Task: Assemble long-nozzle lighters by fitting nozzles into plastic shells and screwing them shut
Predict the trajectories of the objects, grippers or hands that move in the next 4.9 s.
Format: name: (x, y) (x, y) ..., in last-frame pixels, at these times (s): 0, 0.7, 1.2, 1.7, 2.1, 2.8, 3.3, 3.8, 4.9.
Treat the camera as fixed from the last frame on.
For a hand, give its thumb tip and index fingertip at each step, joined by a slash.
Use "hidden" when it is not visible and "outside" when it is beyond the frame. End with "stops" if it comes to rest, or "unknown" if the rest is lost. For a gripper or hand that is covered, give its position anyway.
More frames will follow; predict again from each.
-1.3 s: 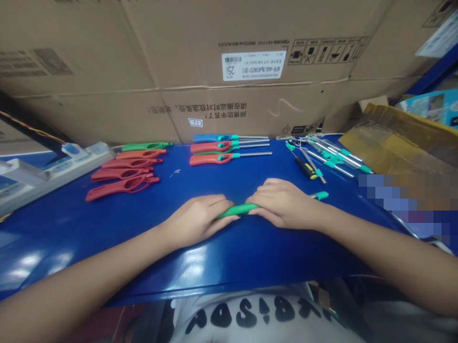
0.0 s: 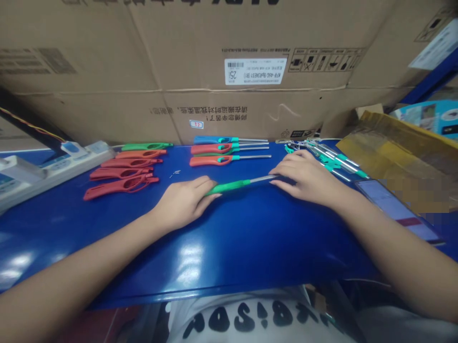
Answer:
green long-nozzle lighter: (230, 187) (238, 194) (238, 205) (246, 198) (243, 200) (241, 201) (253, 198) stops
black and yellow screwdriver: (303, 169) (303, 169) (303, 169) (303, 169) (299, 159) (191, 171) (232, 152) (255, 171) (257, 174)
left hand: (218, 196)/(214, 190) (224, 204)/(223, 196) (228, 212)/(224, 212) (231, 208)/(234, 189) (220, 210)/(226, 200) (223, 211)/(233, 199) (231, 212)/(238, 196) (231, 210)/(233, 197) (232, 210)/(233, 208)
right hand: (273, 182)/(270, 179) (261, 193)/(258, 189) (257, 204)/(253, 203) (263, 199)/(266, 194) (298, 164)/(299, 157) (196, 173)/(189, 174) (234, 146)/(237, 151) (258, 152)/(259, 166) (255, 155)/(259, 165)

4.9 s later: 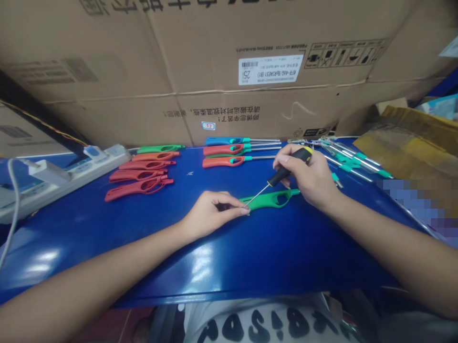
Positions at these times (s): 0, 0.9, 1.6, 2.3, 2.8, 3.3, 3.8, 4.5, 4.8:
black and yellow screwdriver: (281, 175) (264, 164) (254, 165) (251, 169) (248, 169) (260, 173) (257, 172) (263, 171) (264, 170)
left hand: (249, 212)/(249, 209) (249, 214)/(247, 214) (245, 214)/(249, 197) (246, 214)/(246, 204) stops
right hand: (274, 155)/(277, 165) (242, 180)/(238, 145) (243, 171)/(237, 148) (241, 175)/(231, 147) (246, 167)/(229, 150) (248, 166)/(241, 160) (243, 179)/(233, 159) stops

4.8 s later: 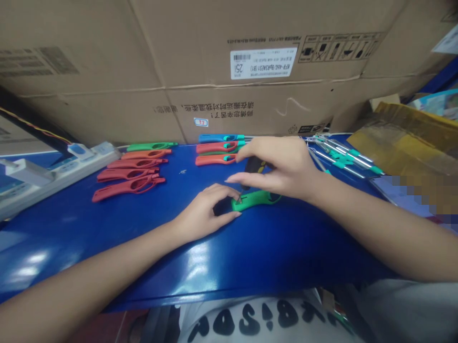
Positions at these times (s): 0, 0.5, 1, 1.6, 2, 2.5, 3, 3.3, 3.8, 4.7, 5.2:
green long-nozzle lighter: (258, 198) (257, 198) (257, 198) (257, 198) (257, 199) (254, 199) (257, 199) (258, 200) (258, 203) (228, 157) (230, 153)
black and yellow screwdriver: (252, 169) (241, 167) (249, 168) (235, 168) (239, 168) (233, 171) (233, 171) (232, 171) (232, 173) (305, 155) (303, 158)
left hand: (240, 213)/(241, 202) (239, 212)/(241, 202) (239, 213)/(242, 202) (239, 212)/(242, 202) (239, 212)/(243, 202) (239, 212)/(242, 202) (240, 212)/(242, 202) (239, 213)/(242, 202) (239, 213)/(241, 202) (214, 163)/(217, 157) (218, 158)/(219, 151)
right hand: (231, 175)/(224, 156) (237, 163)/(214, 147) (230, 176)/(221, 153) (234, 170)/(216, 152) (232, 179)/(218, 157) (238, 171)/(217, 154) (240, 164)/(218, 157) (236, 167)/(218, 158) (226, 176)/(223, 162) (301, 163)/(298, 162) (305, 177)/(305, 180)

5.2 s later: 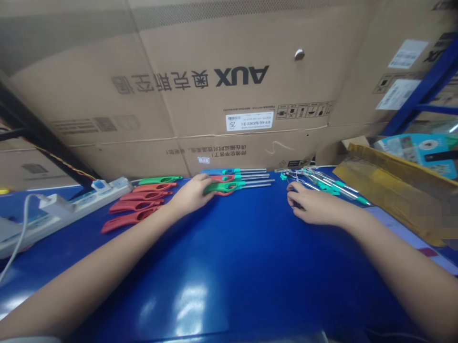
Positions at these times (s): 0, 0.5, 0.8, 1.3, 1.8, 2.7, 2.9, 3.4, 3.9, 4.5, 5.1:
black and yellow screwdriver: (292, 191) hidden hidden hidden (299, 199) stops
red lighter shell half: (145, 194) (145, 194) (155, 196) (149, 199) (202, 223) (240, 222) (249, 214) (248, 244) (247, 240) stops
red lighter shell half: (143, 197) (145, 199) (146, 200) (148, 202) (238, 237) (238, 227) (240, 225) (242, 223) (241, 220) stops
left hand: (217, 191)/(219, 184) (165, 192)/(163, 193) (162, 197)/(160, 199) (156, 186)/(158, 182) (230, 238)/(234, 239) (232, 233)/(234, 213) (232, 231)/(232, 212) (233, 231)/(235, 218) (231, 234)/(237, 228) (228, 235)/(231, 228) (228, 233)/(231, 228)
right hand: (296, 208)/(297, 211) (287, 204)/(280, 193) (276, 209)/(268, 203) (275, 209)/(265, 205) (254, 254)/(241, 229) (267, 216)/(265, 217) (273, 205)/(272, 208) (265, 224)/(281, 227) (307, 191)/(310, 192) (311, 192)/(315, 192) (316, 184)/(319, 187)

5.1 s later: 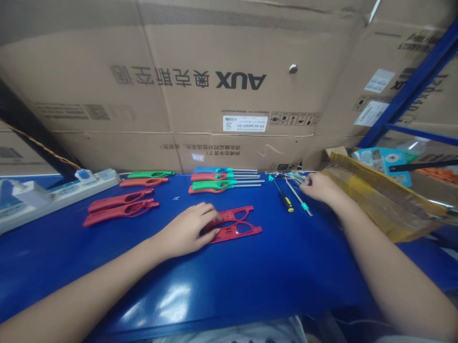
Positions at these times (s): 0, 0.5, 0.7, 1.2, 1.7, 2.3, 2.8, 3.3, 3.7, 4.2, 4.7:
red lighter shell half: (235, 232) (234, 232) (235, 232) (235, 231) (235, 231) (234, 232) (234, 232) (226, 230) stops
metal nozzle with wires: hidden hidden hidden hidden hidden (299, 179) (300, 174) (268, 198) (262, 208) (261, 224) (262, 226)
left hand: (218, 229)/(221, 224) (218, 229)/(221, 224) (218, 228)/(222, 224) (218, 228)/(222, 224) (218, 228)/(221, 224) (218, 229)/(221, 225) (217, 229)/(220, 225) (218, 223)/(218, 211) (217, 219)/(218, 218) (220, 225)/(222, 226) (220, 226)/(223, 224)

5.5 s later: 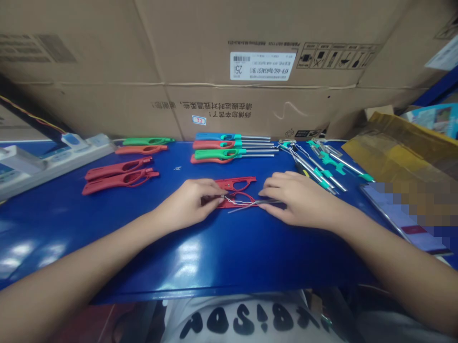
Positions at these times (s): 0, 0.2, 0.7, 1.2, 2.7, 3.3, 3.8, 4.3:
red lighter shell half: (232, 202) (229, 206) (232, 211) (231, 213) (237, 209) stops
left hand: (224, 200)/(232, 198) (226, 201)/(235, 201) (232, 210)/(238, 206) (229, 217)/(233, 213) (229, 213)/(234, 210) (231, 212)/(233, 211) (229, 214)/(237, 210) (230, 215)/(239, 213)
right hand: (262, 206)/(263, 202) (251, 202)/(247, 199) (244, 205)/(246, 209) (245, 206)/(247, 210) (278, 207)/(283, 216) (266, 210)/(276, 212) (258, 217)/(249, 212) (252, 211)/(251, 212)

